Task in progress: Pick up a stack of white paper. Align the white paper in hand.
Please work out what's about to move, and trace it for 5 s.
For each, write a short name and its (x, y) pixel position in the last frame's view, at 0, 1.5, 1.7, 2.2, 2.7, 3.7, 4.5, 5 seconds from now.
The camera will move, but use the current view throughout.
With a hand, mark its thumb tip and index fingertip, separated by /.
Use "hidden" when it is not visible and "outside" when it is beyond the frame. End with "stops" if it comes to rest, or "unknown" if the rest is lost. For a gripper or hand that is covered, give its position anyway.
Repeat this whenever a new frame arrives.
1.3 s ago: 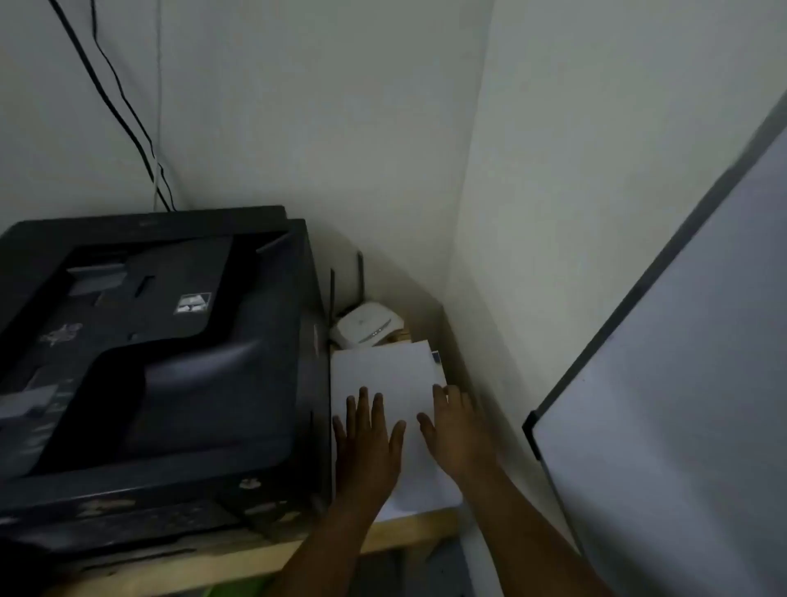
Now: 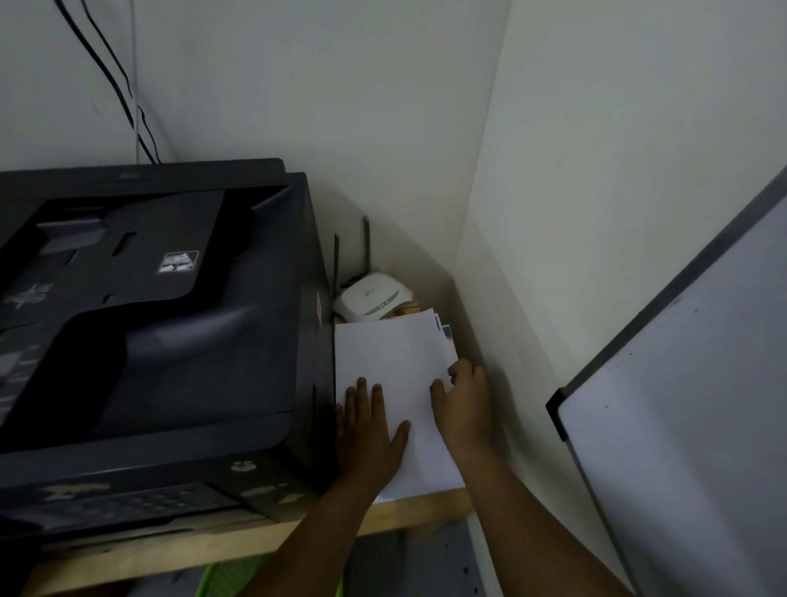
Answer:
stack of white paper: (396, 406) (403, 350) (425, 292) outside hidden outside outside outside
left hand: (407, 417)/(374, 379) (402, 360)/(365, 332) (403, 291)/(362, 271) outside unknown
right hand: (436, 379)/(449, 372) (445, 325)/(447, 309) (487, 266)/(486, 251) outside outside outside outside outside

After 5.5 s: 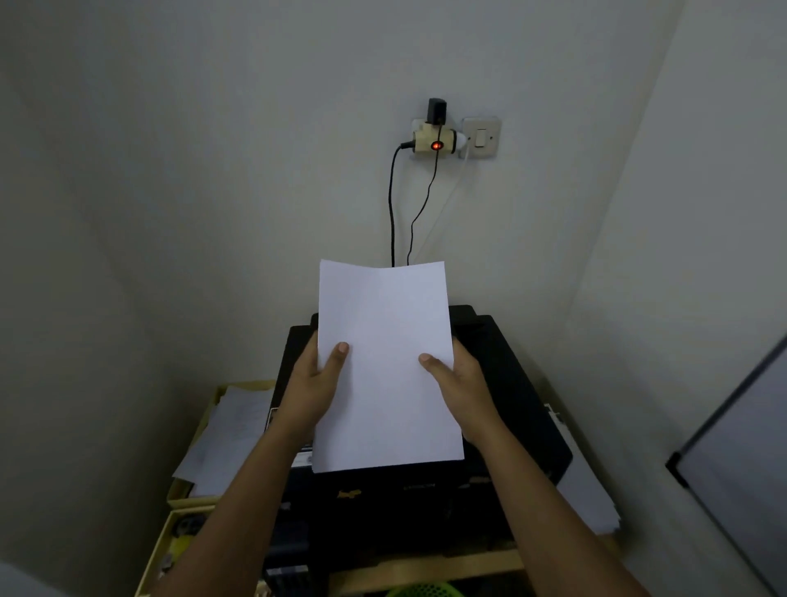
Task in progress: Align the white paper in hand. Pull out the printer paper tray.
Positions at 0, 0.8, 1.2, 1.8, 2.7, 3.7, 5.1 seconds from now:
stack of white paper: (385, 364) (499, 482) (451, 562) outside outside outside outside
black printer paper tray: (431, 547) (431, 547) (431, 547) (431, 547) (431, 547) (413, 567) (410, 564)
left hand: (343, 342)/(336, 326) (456, 466)/(432, 436) (405, 553)/(386, 518) outside outside outside outside
right hand: (424, 356)/(425, 335) (537, 458)/(537, 433) (503, 518)/(499, 513) (451, 585)/(451, 568) (446, 559)/(439, 558) (436, 534)/(431, 533) (435, 531)/(433, 534)

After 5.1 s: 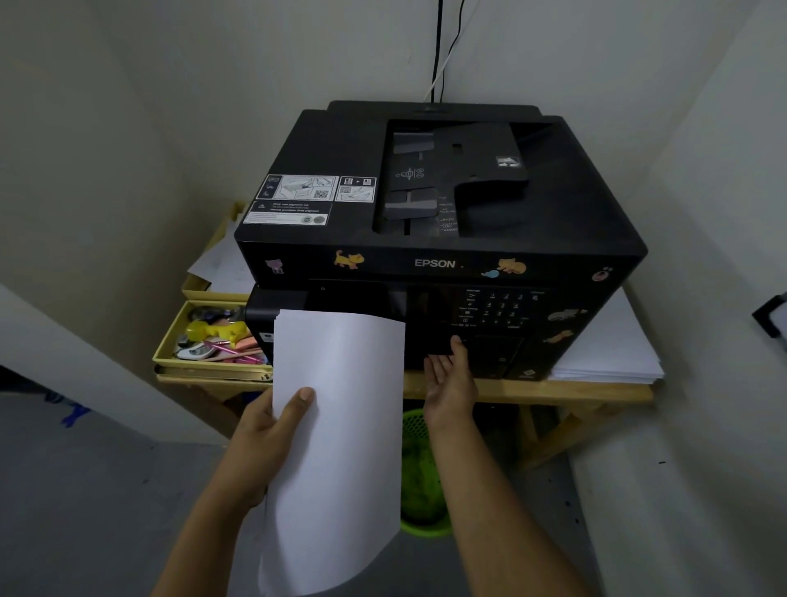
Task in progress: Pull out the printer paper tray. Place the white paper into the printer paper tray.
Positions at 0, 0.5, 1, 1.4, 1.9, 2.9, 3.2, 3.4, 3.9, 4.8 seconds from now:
stack of white paper: (337, 446) (328, 457) (322, 461) (299, 459) (304, 463) (332, 484) (337, 499) (354, 502) (364, 505) (368, 470)
black printer paper tray: (416, 364) (411, 367) (413, 368) (411, 364) (418, 388) (431, 434) (442, 451) (496, 463) stops
left hand: (307, 387)/(311, 377) (295, 400)/(302, 391) (288, 405)/(295, 392) (267, 402)/(274, 390) (274, 405)/(282, 394) (304, 419)/(315, 412) (316, 431)/(320, 417) (323, 446)/(329, 416) (328, 454)/(330, 423) (311, 414)/(311, 402)
right hand: (448, 338)/(445, 345) (445, 349)/(448, 356) (444, 355)/(438, 364) (441, 370)/(439, 382) (447, 409)/(440, 418) (447, 463)/(449, 464) (458, 466)/(455, 507) (455, 450)/(448, 452) (450, 447)/(439, 453) (429, 422)/(432, 402)

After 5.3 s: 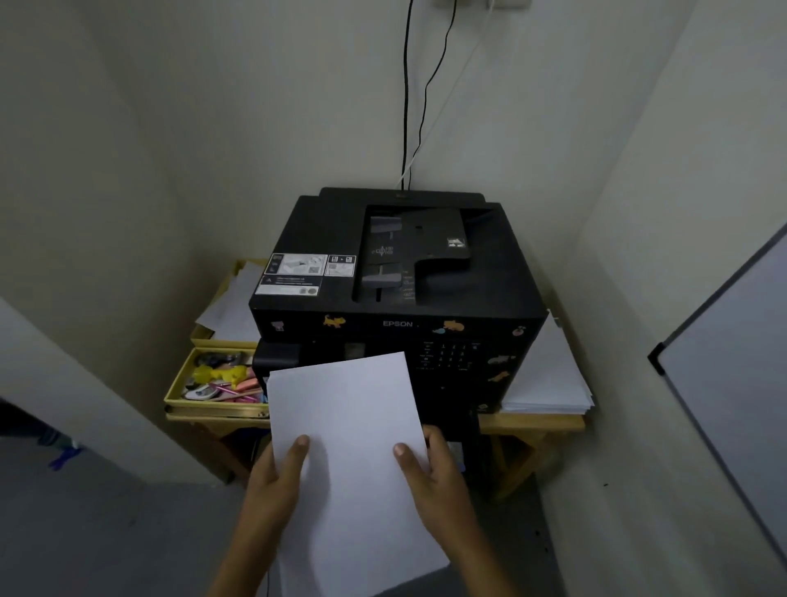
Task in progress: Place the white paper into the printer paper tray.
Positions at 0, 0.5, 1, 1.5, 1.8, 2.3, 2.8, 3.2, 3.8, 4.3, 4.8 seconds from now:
stack of white paper: (352, 474) (365, 426) (362, 447) (355, 450) (356, 456) (354, 462) (363, 458) (368, 458) (356, 433) (340, 418) (333, 400)
left hand: (300, 432)/(292, 424) (308, 404)/(320, 412) (317, 398)/(317, 409) (319, 416)/(320, 413) (320, 421)/(322, 416) (318, 429)/(319, 423) (328, 427)/(330, 425) (329, 427)/(330, 422) (314, 398)/(308, 396) (289, 379)/(286, 383) (278, 360)/(280, 367)
right hand: (399, 442)/(402, 423) (411, 403)/(417, 384) (404, 417)/(414, 398) (414, 412)/(419, 397) (412, 413)/(416, 405) (406, 419)/(419, 413) (415, 418)/(425, 405) (414, 414)/(420, 405) (406, 398)/(399, 380) (379, 381)/(381, 378) (379, 347)/(380, 327)

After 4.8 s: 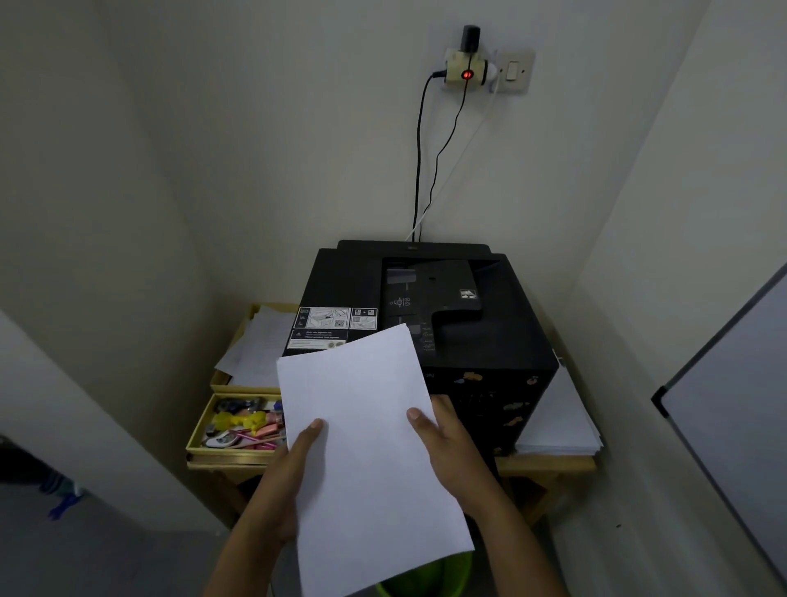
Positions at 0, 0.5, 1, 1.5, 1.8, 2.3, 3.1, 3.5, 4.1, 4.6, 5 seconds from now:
stack of white paper: (371, 455) (368, 428) (370, 428) (387, 407) (382, 407) (413, 395) (453, 475) (438, 500) (438, 551) (432, 556) (428, 527)
stack of white paper: hidden hidden hidden (288, 437) (283, 435) (284, 398) (315, 498) (331, 551) (357, 582) (355, 596) (355, 594)
left hand: (321, 419)/(317, 423) (283, 388)/(330, 394) (308, 392)/(330, 404) (263, 381)/(274, 389) (277, 381)/(277, 379) (271, 378)/(273, 367) (305, 468)/(292, 459) (323, 511)/(313, 505) (371, 541)/(374, 535) (368, 543)/(371, 542) (361, 541)/(359, 534)
right hand: (413, 405)/(411, 384) (414, 382)/(409, 366) (416, 383)/(410, 368) (438, 370)/(434, 353) (436, 365)/(431, 349) (464, 365)/(468, 347) (488, 443)/(485, 427) (474, 463)/(467, 449) (475, 505)/(468, 497) (464, 509)/(458, 505) (461, 492)/(457, 487)

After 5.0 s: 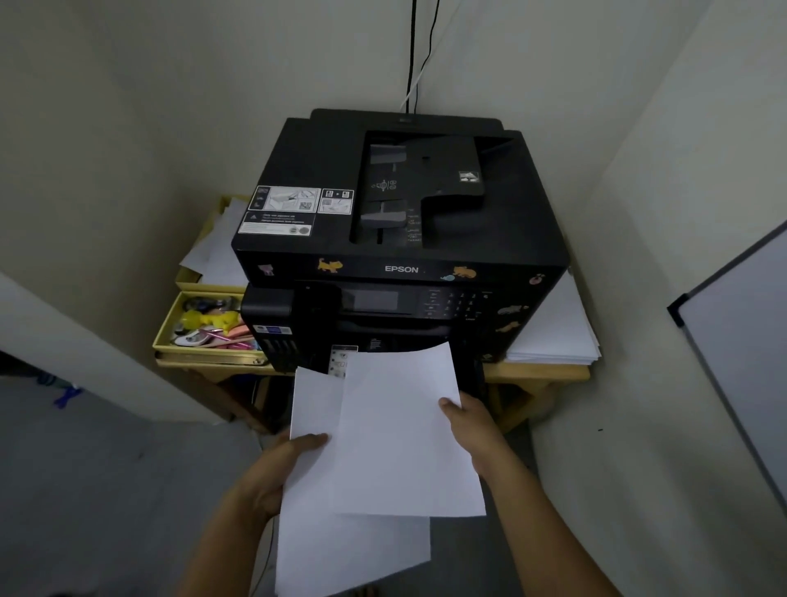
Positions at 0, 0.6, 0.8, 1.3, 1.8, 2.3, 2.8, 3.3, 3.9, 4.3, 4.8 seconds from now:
stack of white paper: (405, 430) (396, 409) (395, 399) (400, 388) (404, 391) (395, 384) (396, 370) (394, 371) (396, 356) stops
stack of white paper: (322, 490) (318, 482) (323, 483) (324, 480) (314, 479) (320, 480) (320, 478) (322, 478) (313, 479) (309, 481) (305, 487)
left hand: (329, 442)/(330, 434) (316, 430)/(316, 420) (313, 433)/(314, 420) (310, 437)/(306, 426) (300, 438)/(300, 426) (303, 441)/(303, 430) (300, 443)/(302, 431) (300, 443)/(302, 432) (293, 446)/(294, 436) (288, 447)/(291, 441) (288, 455)/(285, 447)
right hand: (443, 397)/(440, 392) (432, 384)/(433, 383) (429, 378)/(427, 379) (430, 364)/(431, 365) (435, 365)/(436, 362) (427, 353)/(429, 354) (423, 334)/(432, 337) (432, 366)/(431, 368) (437, 359)/(440, 350) (427, 357)/(437, 350) (433, 369)/(445, 352)

